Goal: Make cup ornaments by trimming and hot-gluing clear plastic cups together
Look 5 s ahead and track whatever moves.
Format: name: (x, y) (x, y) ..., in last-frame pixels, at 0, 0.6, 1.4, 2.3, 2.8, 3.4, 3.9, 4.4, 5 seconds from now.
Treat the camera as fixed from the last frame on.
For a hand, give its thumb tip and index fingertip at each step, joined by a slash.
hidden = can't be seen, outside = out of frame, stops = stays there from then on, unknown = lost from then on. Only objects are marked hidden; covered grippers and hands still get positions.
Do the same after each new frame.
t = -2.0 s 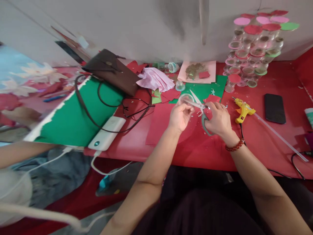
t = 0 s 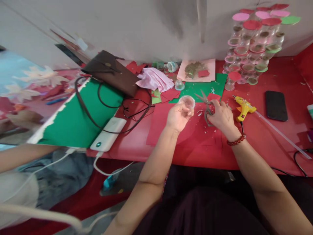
small clear plastic cup: (186, 105) (200, 109) (203, 105) (218, 101) (216, 102) (219, 104) stops
grey-handled scissors: (207, 105) (213, 118) stops
left hand: (189, 110)/(189, 101) (199, 98)/(202, 102) (199, 99)/(201, 98) (215, 98)/(215, 99) (215, 100)/(213, 101) (216, 101)/(217, 102) (217, 100)/(218, 100) (212, 98)/(212, 101) (214, 95)/(215, 97)
right hand: (209, 112)/(211, 104) (209, 107)/(207, 109) (208, 105)/(208, 104) (220, 99)/(216, 96) (217, 98)/(212, 101) (221, 99)/(215, 100) (222, 98)/(216, 100) (228, 98)/(218, 96) (226, 96)/(216, 99)

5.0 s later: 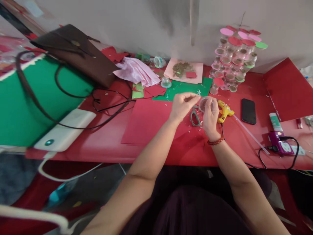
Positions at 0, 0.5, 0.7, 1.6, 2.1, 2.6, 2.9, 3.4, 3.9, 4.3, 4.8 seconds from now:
small clear plastic cup: (205, 104) (205, 105) (205, 105) (204, 105) (203, 105) (207, 105) (204, 103) (200, 98) (199, 100) (199, 102) (202, 101)
left hand: (200, 97)/(201, 98) (200, 102)/(202, 104) (198, 102)/(200, 104) (203, 101)/(203, 104) (198, 101)/(198, 106) (203, 99)/(204, 101) (199, 96)/(198, 101) (193, 92)/(194, 96) (190, 95)/(191, 98) (192, 93)/(191, 100) (205, 99)/(206, 92)

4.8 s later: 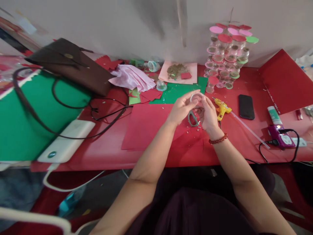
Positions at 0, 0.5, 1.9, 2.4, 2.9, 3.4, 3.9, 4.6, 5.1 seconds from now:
small clear plastic cup: (197, 101) (194, 99) (191, 102) (188, 99) (192, 100) (194, 101) (173, 103) (172, 98) (175, 96)
yellow hot glue gun: (223, 108) (223, 108) (223, 108) (223, 108) (223, 108) (223, 108) (223, 109) (224, 79) (206, 92)
left hand: (200, 98)/(201, 92) (195, 96)/(197, 90) (189, 88)/(194, 101) (183, 86)/(189, 97) (191, 92)/(195, 98) (187, 89)/(195, 97) (183, 99)/(176, 100) (176, 94)/(172, 92) (168, 91)/(175, 91)
right hand: (201, 96)/(198, 97) (201, 99)/(200, 104) (196, 102)/(198, 110) (199, 99)/(198, 103) (191, 102)/(194, 111) (202, 105)/(203, 111) (220, 112)/(225, 117) (214, 90)/(221, 86) (197, 103)/(205, 97)

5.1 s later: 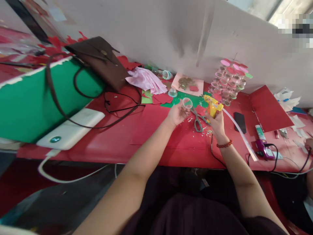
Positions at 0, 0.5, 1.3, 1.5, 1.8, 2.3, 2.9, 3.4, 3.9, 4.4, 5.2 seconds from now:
yellow hot glue gun: (213, 106) (217, 107) (210, 112) stops
right hand: (206, 113)/(212, 109) (211, 111)/(208, 112) (210, 114)/(202, 118) (206, 115)/(200, 120) (206, 114)/(201, 120) (206, 115)/(201, 122) stops

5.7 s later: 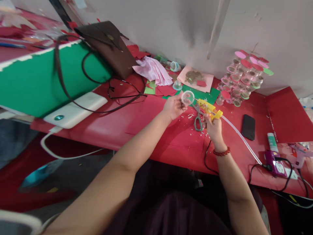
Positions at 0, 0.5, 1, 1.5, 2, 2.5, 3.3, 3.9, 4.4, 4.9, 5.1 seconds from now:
left hand: (183, 91)/(188, 96) (183, 91)/(187, 95) (183, 92)/(187, 95) (183, 92)/(187, 94) (183, 95)/(188, 93) (185, 97)/(189, 92) stops
right hand: (204, 111)/(204, 122) (203, 111)/(203, 122) (202, 111)/(203, 123) (202, 111)/(203, 123) (204, 111)/(205, 122) (204, 111)/(205, 122) (203, 111)/(203, 120) (204, 111)/(202, 118) (204, 111)/(201, 116) (204, 112)/(205, 122) (203, 112)/(205, 122)

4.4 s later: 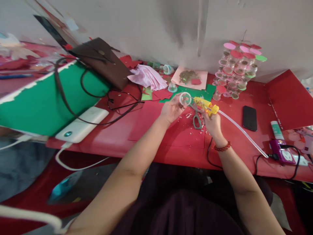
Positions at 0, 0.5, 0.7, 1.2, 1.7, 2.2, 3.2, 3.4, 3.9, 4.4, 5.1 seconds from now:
right hand: (200, 109)/(198, 114) (200, 109)/(202, 119) (199, 109)/(202, 119) (199, 110)/(199, 116) (200, 108)/(199, 114) stops

